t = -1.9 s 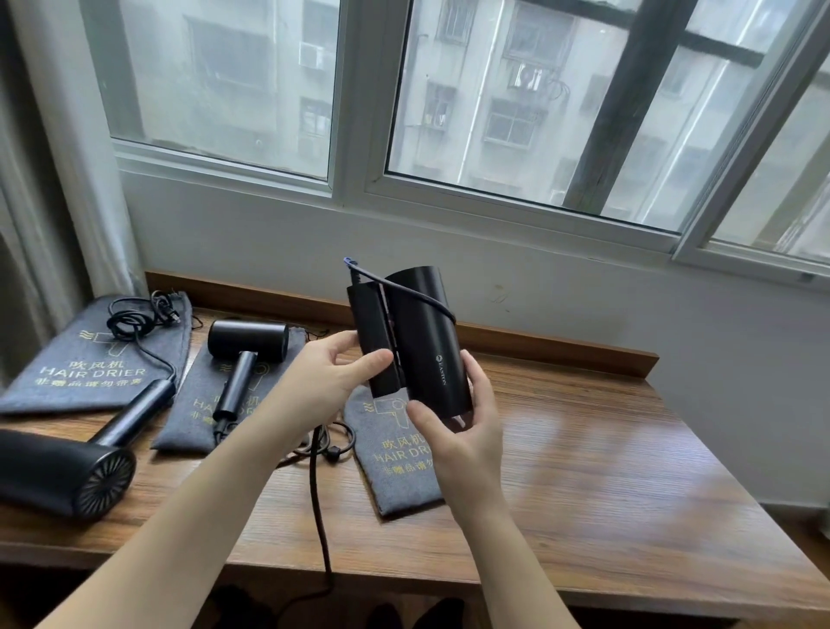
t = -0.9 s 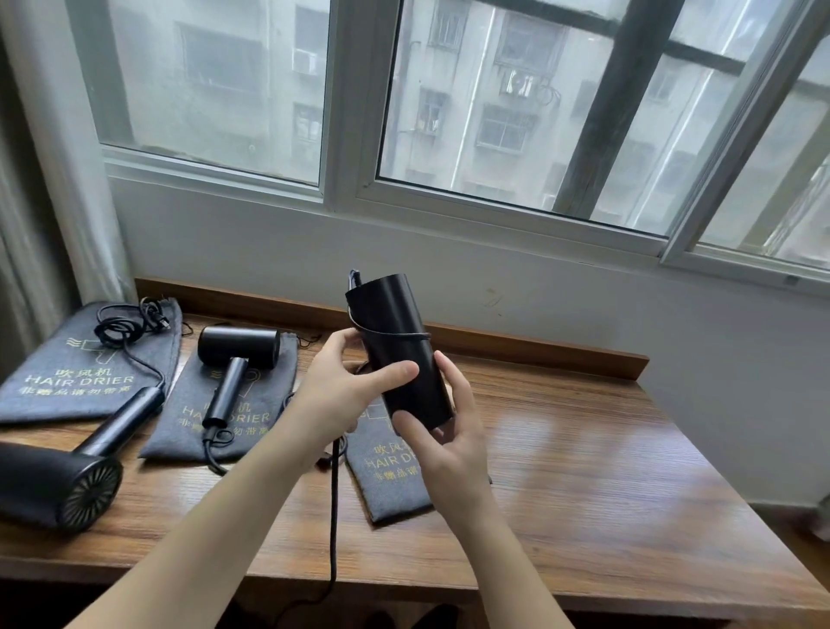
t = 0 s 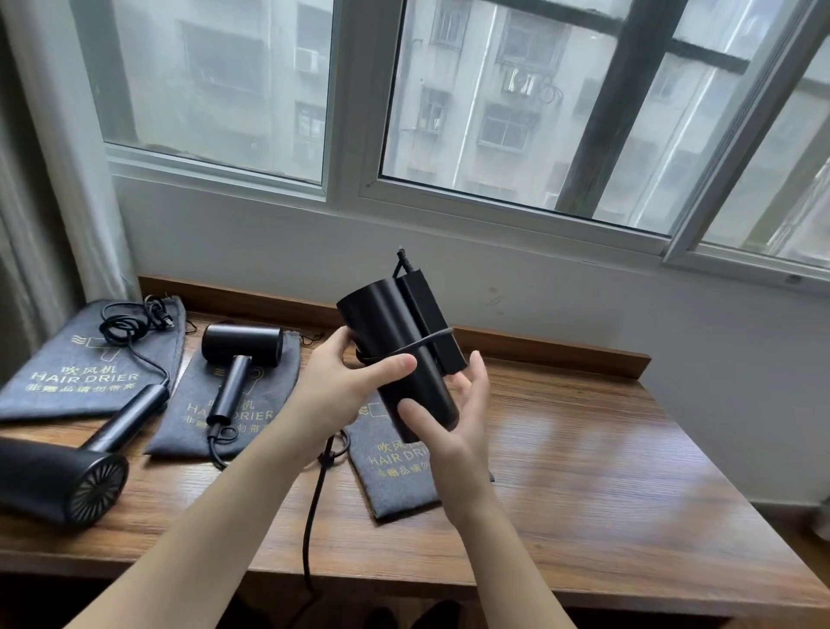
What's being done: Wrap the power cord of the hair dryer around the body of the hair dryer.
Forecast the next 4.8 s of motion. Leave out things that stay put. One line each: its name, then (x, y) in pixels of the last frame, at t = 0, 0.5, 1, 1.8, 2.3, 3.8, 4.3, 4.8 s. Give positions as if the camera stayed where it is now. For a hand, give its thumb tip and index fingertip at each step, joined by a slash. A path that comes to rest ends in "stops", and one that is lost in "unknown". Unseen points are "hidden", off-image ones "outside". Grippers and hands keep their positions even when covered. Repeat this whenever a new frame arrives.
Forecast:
black folding hair dryer with cord: (405, 348) (411, 348) (413, 344) (411, 339) (422, 347) (391, 338) (402, 331) (419, 322)
left hand: (405, 360)/(389, 343) (411, 363)/(389, 334) (414, 356)/(383, 325) (412, 360)/(396, 316) (394, 364)/(382, 311) (423, 356)/(379, 331) (416, 356)/(389, 326) (421, 355)/(401, 322)
right hand: (392, 412)/(466, 342) (395, 422)/(459, 339) (391, 417)/(446, 336) (402, 392)/(454, 335) (408, 391)/(457, 335) (382, 401)/(432, 335) (378, 401)/(442, 322) (396, 393)/(439, 337)

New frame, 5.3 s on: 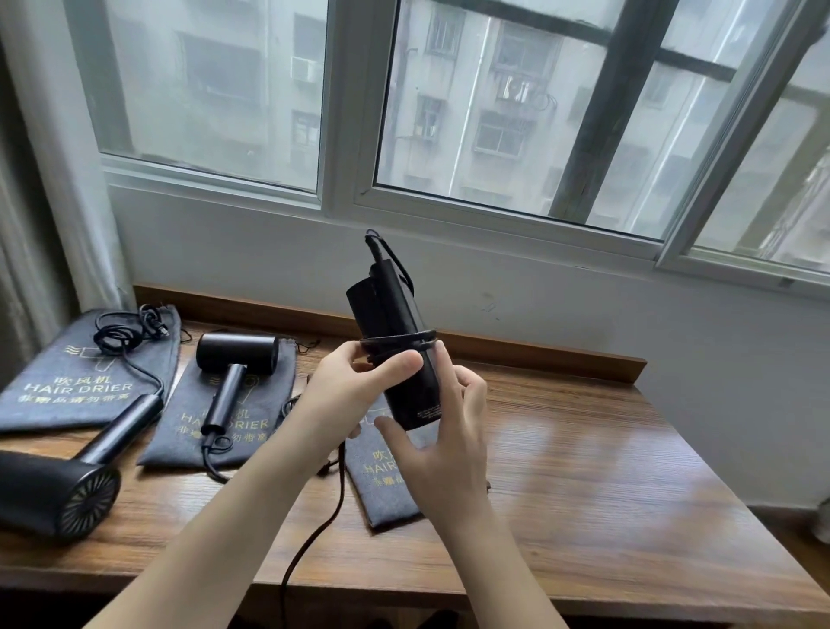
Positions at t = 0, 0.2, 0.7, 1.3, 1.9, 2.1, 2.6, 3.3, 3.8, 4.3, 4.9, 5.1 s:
black folding hair dryer with cord: (397, 344) (397, 344) (408, 348) (407, 345) (406, 340) (412, 350) (428, 353) (390, 338) (390, 332) (436, 330) (388, 334) (398, 333)
left hand: (418, 355)/(397, 347) (419, 355)/(405, 342) (422, 372)/(409, 343) (372, 357)/(376, 344) (377, 367)/(367, 321) (385, 377)/(373, 324) (389, 381)/(368, 330) (395, 346)/(350, 306) (401, 347)/(362, 311) (381, 360)/(358, 319) (404, 341)/(363, 311) (408, 344)/(366, 312)
right hand: (379, 415)/(443, 338) (379, 419)/(435, 339) (381, 420)/(428, 344) (395, 410)/(444, 348) (393, 398)/(440, 338) (404, 399)/(455, 343) (422, 397)/(486, 339) (379, 403)/(429, 337) (374, 416)/(444, 329) (417, 379)/(487, 321) (398, 407)/(413, 334) (387, 400)/(436, 323)

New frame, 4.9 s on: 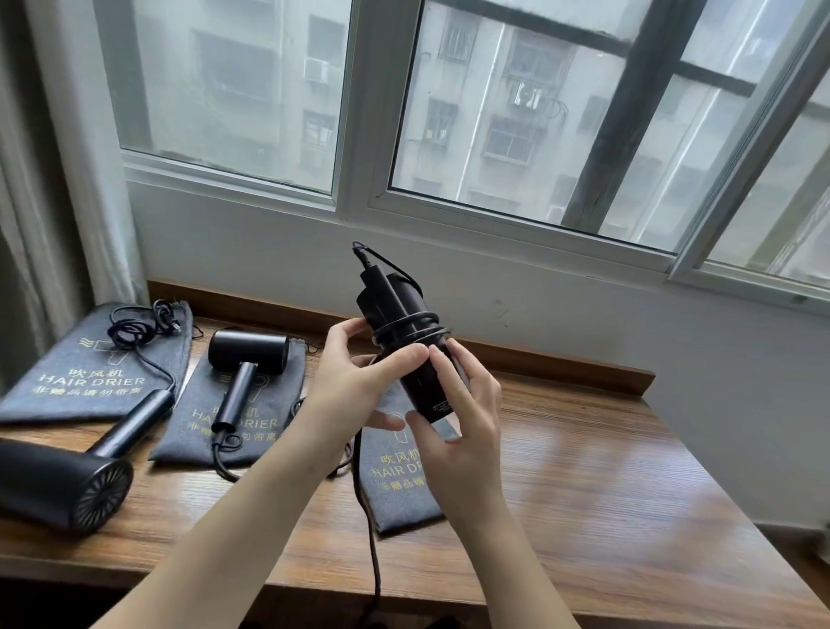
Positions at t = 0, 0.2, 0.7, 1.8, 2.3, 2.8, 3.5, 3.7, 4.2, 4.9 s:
black folding hair dryer with cord: (407, 340) (418, 339) (430, 340) (434, 355) (425, 355) (427, 354) (406, 360) (411, 351) (418, 356) (435, 344)
left hand: (425, 348)/(382, 316) (429, 351)/(385, 317) (409, 346)/(389, 310) (441, 378)/(404, 321) (452, 365)/(399, 318) (430, 359)/(387, 316) (421, 371)/(385, 319) (416, 365)/(397, 319) (414, 360)/(395, 307) (410, 359)/(389, 297)
right hand: (413, 413)/(434, 342) (405, 406)/(456, 331) (423, 400)/(476, 337) (415, 402)/(482, 337) (420, 405)/(467, 335) (405, 410)/(456, 326) (372, 424)/(438, 321) (371, 411)/(442, 315) (376, 405)/(466, 315) (395, 400)/(485, 325)

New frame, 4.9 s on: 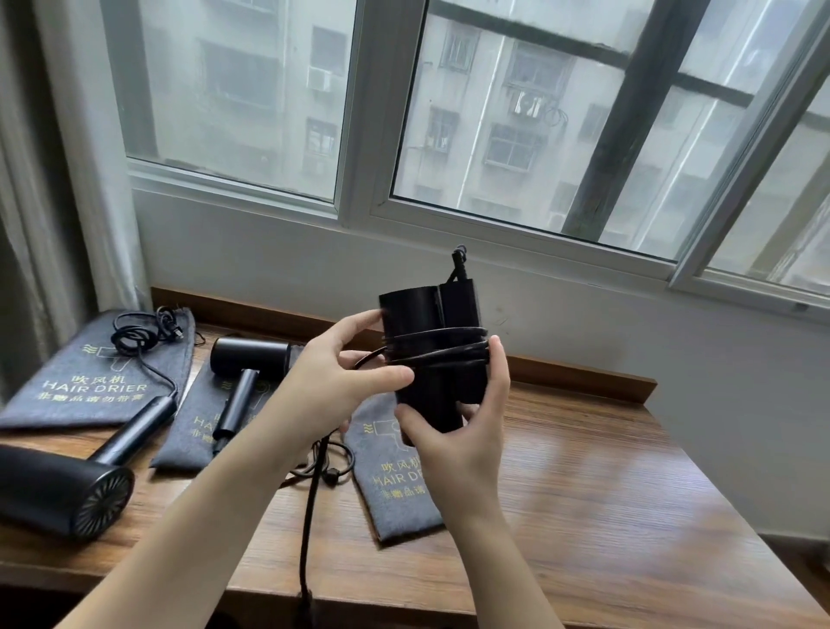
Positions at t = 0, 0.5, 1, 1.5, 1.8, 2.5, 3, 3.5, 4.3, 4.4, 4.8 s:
black folding hair dryer with cord: (436, 353) (415, 361) (427, 361) (461, 376) (458, 389) (431, 418) (427, 442) (422, 470) (417, 481) (413, 482) (399, 483)
left hand: (411, 367)/(390, 305) (435, 354)/(384, 303) (416, 368)/(394, 328) (403, 373)/(387, 349) (408, 387)/(439, 376) (413, 350)/(412, 371) (390, 350)/(401, 355) (397, 391)/(417, 391) (399, 434)/(409, 416) (394, 444)/(401, 425) (377, 451)/(378, 441)
right hand: (396, 408)/(486, 334) (380, 427)/(473, 335) (391, 406)/(473, 325) (422, 399)/(512, 339) (416, 403)/(504, 351) (407, 437)/(443, 397) (413, 466)/(451, 407) (408, 495)/(441, 431) (411, 510)/(431, 433) (410, 504)/(429, 430) (413, 492)/(422, 432)

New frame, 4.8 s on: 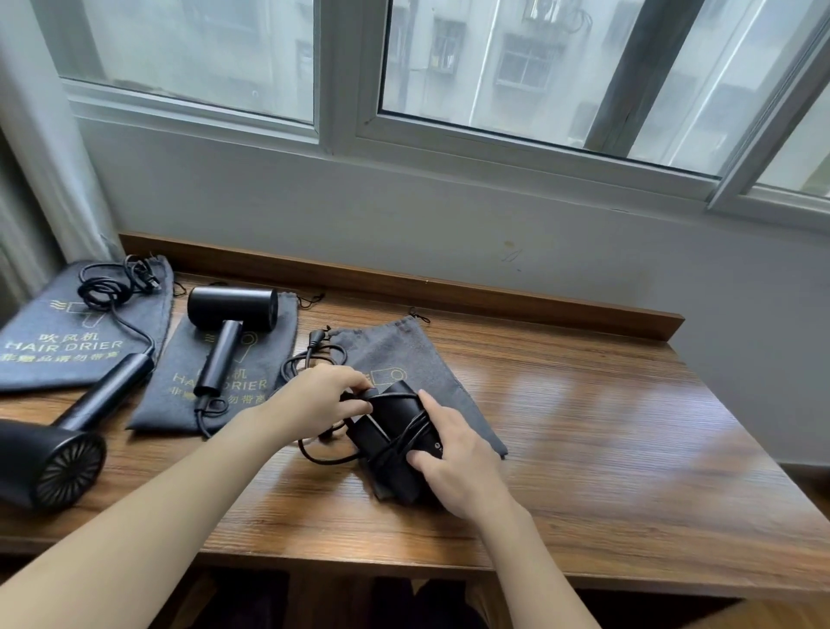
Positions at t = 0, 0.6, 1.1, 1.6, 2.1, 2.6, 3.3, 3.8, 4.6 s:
left hand: (371, 405)/(372, 394) (357, 395)/(361, 397) (349, 389)/(358, 395) (347, 386)/(356, 392) (361, 391)/(368, 397) (367, 412)/(374, 391) (382, 430)/(393, 408) (391, 418)/(393, 414) (387, 406)/(393, 401)
right hand: (410, 448)/(420, 384) (408, 448)/(414, 386) (408, 446)/(413, 388) (407, 446)/(411, 390) (408, 444)/(413, 389) (407, 447)/(413, 388) (413, 435)/(420, 384) (408, 437)/(409, 395) (413, 430)/(411, 419)

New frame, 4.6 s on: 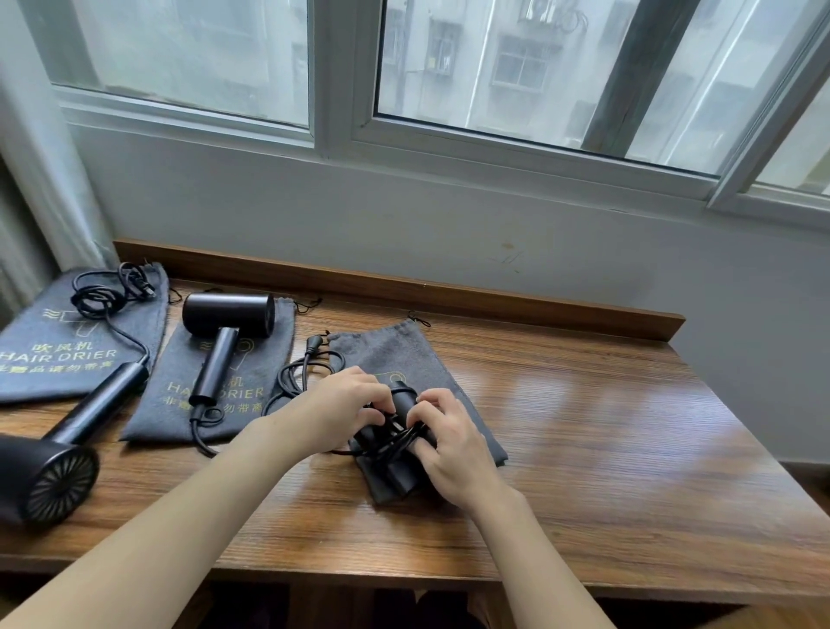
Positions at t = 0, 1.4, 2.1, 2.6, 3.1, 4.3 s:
left hand: (385, 414)/(391, 409) (400, 407)/(414, 413) (401, 430)/(412, 413) (395, 429)/(391, 430) (400, 418)/(394, 421) (394, 413)/(403, 391)
right hand: (413, 438)/(409, 427) (423, 430)/(410, 425) (421, 434)/(437, 438) (419, 433)/(427, 408) (417, 424)/(417, 401) (395, 440)/(409, 384)

